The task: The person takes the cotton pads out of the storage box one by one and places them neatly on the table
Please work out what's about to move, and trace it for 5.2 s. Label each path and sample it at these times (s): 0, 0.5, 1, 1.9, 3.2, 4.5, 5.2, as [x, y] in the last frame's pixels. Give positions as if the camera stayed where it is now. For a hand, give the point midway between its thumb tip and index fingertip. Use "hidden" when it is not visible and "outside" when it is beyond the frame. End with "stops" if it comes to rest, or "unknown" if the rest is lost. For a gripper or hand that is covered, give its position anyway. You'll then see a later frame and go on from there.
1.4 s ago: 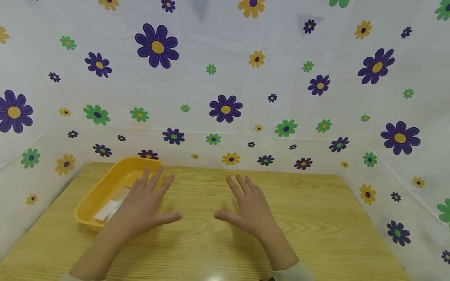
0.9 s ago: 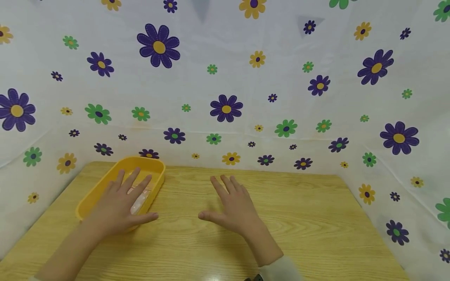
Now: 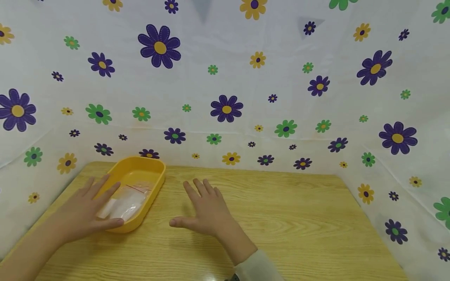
yellow plastic storage box: [127, 193] [127, 193] [126, 192] [129, 193] [143, 190] [156, 190] [164, 190]
left hand: [122, 197] [112, 198] [106, 199] [106, 197] [124, 196] unknown

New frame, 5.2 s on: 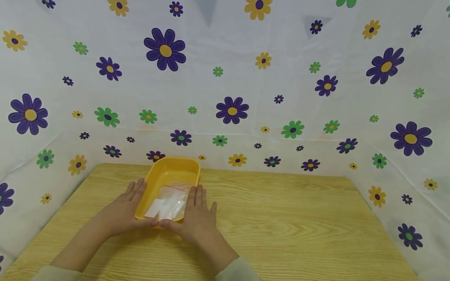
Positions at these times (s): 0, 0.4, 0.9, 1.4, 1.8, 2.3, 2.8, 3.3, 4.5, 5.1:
yellow plastic storage box: [170, 191] [174, 191] [178, 191] [184, 189] [188, 190] stops
cotton pad in clear zip bag: [173, 203] [173, 203] [173, 203] [173, 203] [173, 203] [173, 203] [173, 203] [173, 203] [180, 188] [183, 185]

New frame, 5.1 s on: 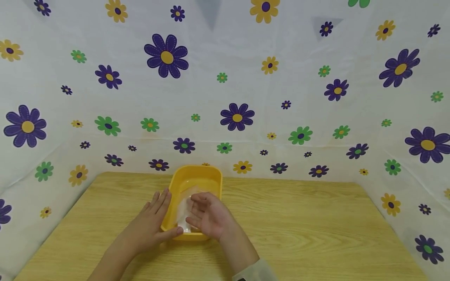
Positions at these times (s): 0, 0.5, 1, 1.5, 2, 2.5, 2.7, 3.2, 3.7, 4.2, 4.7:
cotton pad in clear zip bag: [188, 208] [190, 197] [198, 194] [208, 192] [215, 189] [224, 185] [227, 185] [236, 182] [244, 182] stops
right hand: [189, 191] [196, 187] [196, 186] [206, 183] [212, 182] [221, 179] [224, 178] [233, 175] [239, 176] stops

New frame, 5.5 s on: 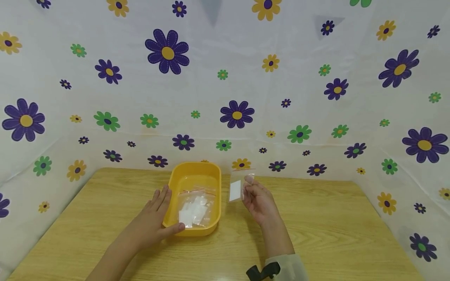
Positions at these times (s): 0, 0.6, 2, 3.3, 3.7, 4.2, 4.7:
cotton pad in clear zip bag: [241, 185] [243, 186] [243, 192] [238, 199] [234, 202] stops
right hand: [238, 179] [240, 179] [238, 184] [231, 192] [230, 194] [233, 198] [237, 197]

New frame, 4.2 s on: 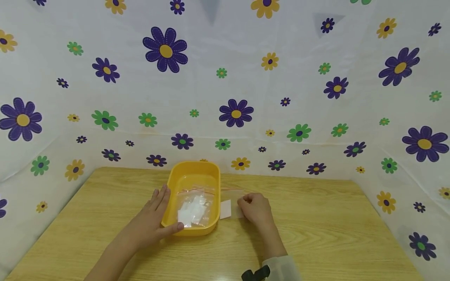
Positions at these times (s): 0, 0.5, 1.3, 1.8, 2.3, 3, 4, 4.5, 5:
cotton pad in clear zip bag: [232, 204] [232, 205] [213, 215] stops
cotton pad in clear zip bag: [197, 207] [197, 207] [197, 207] [197, 207] [193, 206] [192, 200] [208, 193] [210, 191] [212, 190]
right hand: [232, 198] [236, 197] [208, 185] [187, 188] [191, 186] [185, 190] [204, 183] [206, 181] [208, 181]

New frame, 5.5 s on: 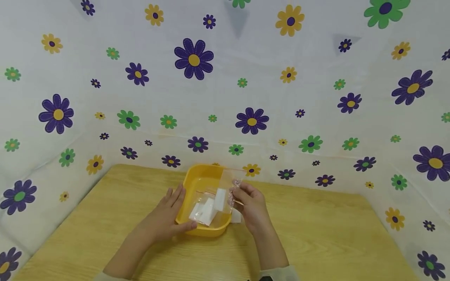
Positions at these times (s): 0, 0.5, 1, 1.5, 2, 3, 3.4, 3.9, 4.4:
cotton pad in clear zip bag: [229, 191] [236, 189] [244, 189] [253, 191] [266, 190] [269, 196] [269, 198] [269, 199] [269, 202]
right hand: [225, 182] [233, 181] [241, 182] [250, 184] [262, 183] [264, 187] [264, 189] stops

